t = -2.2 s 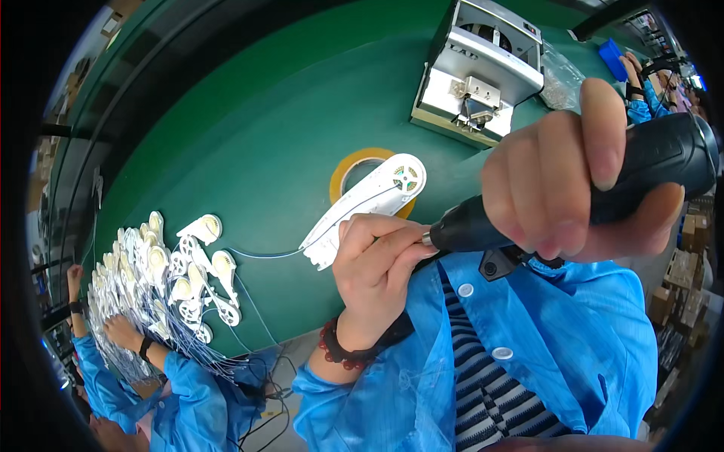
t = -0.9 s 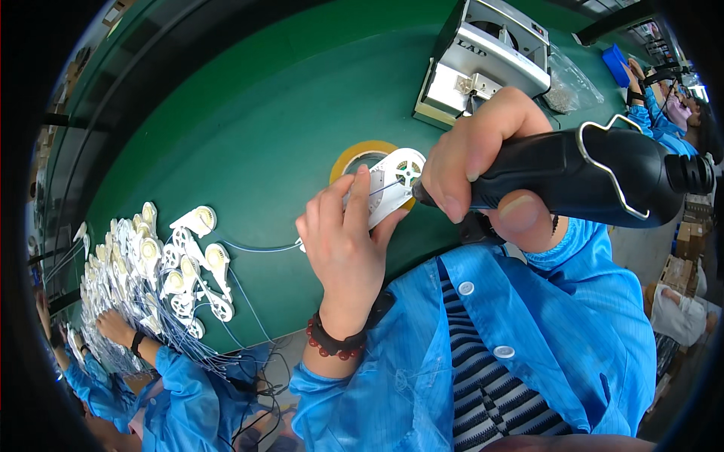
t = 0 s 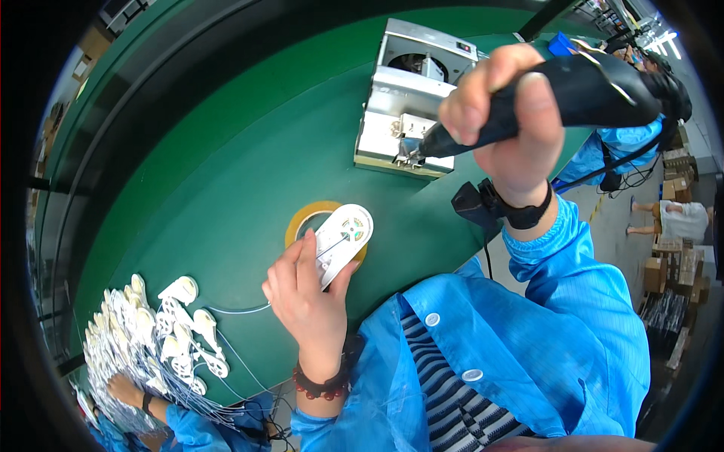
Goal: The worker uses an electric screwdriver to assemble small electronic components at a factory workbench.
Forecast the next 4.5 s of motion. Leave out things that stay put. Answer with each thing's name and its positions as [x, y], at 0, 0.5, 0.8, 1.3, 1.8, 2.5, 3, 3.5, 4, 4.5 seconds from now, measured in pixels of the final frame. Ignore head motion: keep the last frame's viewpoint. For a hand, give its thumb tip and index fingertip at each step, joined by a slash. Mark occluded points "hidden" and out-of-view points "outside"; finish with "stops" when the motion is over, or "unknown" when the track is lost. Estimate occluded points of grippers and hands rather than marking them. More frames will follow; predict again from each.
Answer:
black electric screwdriver: [549, 99] [527, 91] [518, 88] [500, 103] [362, 295] [350, 281] [333, 295] [312, 318] [326, 300] [396, 312]
long white plastic housing with wire: [330, 251] [329, 250] [330, 251] [332, 249] [325, 253] [326, 256] [332, 255] [339, 247] [331, 251] [182, 115]
left hand: [346, 268]/[310, 235] [345, 268]/[309, 235] [346, 268]/[309, 234] [348, 267]/[311, 234] [346, 267]/[310, 234] [343, 269]/[303, 237] [343, 279]/[304, 252] [329, 295]/[336, 268] [325, 292]/[329, 270] [169, 162]/[161, 144]
right hand: [538, 86]/[487, 79] [489, 84]/[460, 78] [476, 79]/[452, 77] [472, 90]/[438, 99] [371, 373]/[313, 266] [312, 354]/[290, 261] [303, 342]/[299, 248] [329, 376]/[302, 287] [302, 347]/[292, 264] [380, 346]/[363, 323]

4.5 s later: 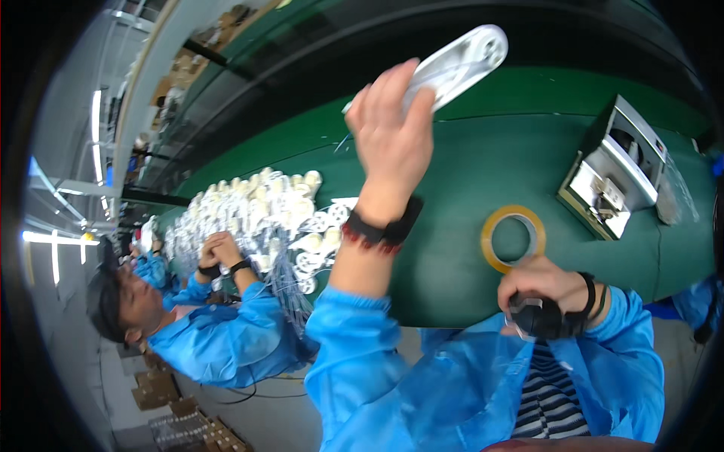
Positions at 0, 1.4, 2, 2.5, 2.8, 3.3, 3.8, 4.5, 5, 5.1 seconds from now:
black electric screwdriver: [534, 314] [648, 383] [534, 222] [542, 236] [608, 246] [608, 231] [602, 246] [603, 250] [562, 244] [560, 240]
long white plastic housing with wire: [436, 77] [579, 79] stops
left hand: [423, 108]/[431, 93] outside [465, 190]/[467, 194] [464, 195]/[464, 198] [510, 191]/[507, 190] [499, 191]/[495, 194] [499, 193]/[494, 196] [504, 194]/[501, 196] [474, 200]/[474, 207] [469, 199]/[470, 206]
right hand: [505, 334]/[509, 308] outside [521, 241]/[532, 221] [526, 258]/[534, 230] [574, 261]/[578, 233] [576, 245]/[574, 218] [567, 255]/[570, 226] [576, 268]/[580, 233] [538, 255]/[549, 228] [538, 254]/[547, 228]

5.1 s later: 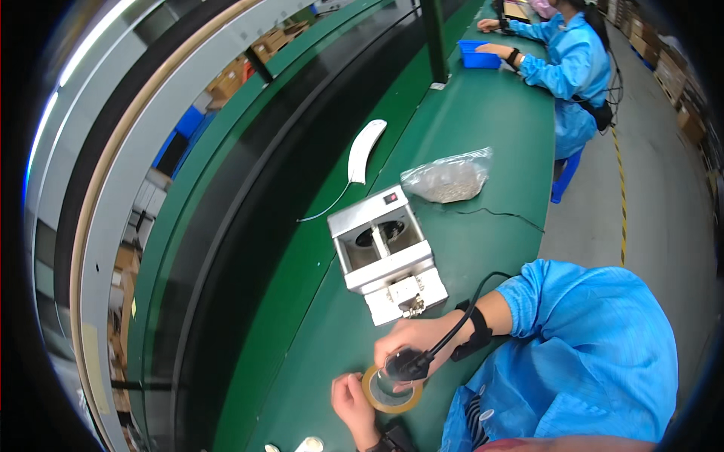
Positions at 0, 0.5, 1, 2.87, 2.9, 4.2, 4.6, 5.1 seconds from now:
black electric screwdriver: [405, 365] [397, 371] [394, 375] [384, 365] [384, 364] [417, 326] [421, 333] [390, 365]
left hand: [352, 379]/[358, 380] [341, 385]/[347, 382] [306, 413]/[306, 405] [362, 385]/[361, 377] [362, 385]/[361, 377] outside [345, 371]/[342, 363] [342, 378]/[341, 374]
right hand: [400, 392]/[388, 373] [393, 394]/[379, 376] [393, 396]/[377, 379] [388, 391]/[371, 372] [388, 391]/[371, 372] [409, 363]/[391, 339] [409, 369]/[393, 348] [388, 390]/[371, 372]

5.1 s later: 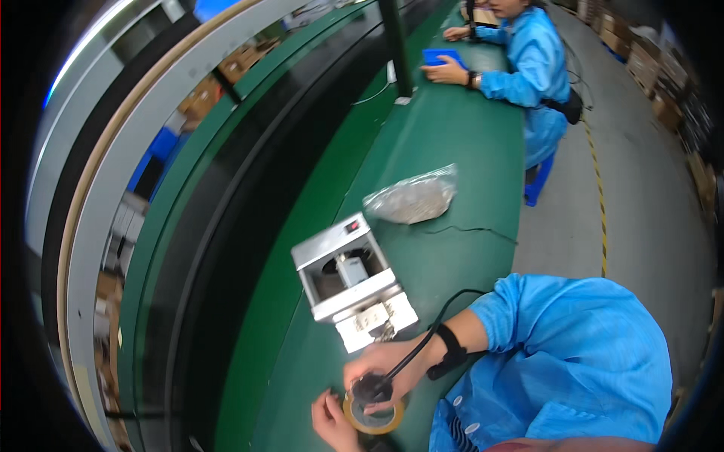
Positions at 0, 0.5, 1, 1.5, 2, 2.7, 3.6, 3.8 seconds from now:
black electric screwdriver: [371, 389] [357, 384] stops
right hand: [370, 414]/[353, 396] [363, 411]/[352, 392] stops

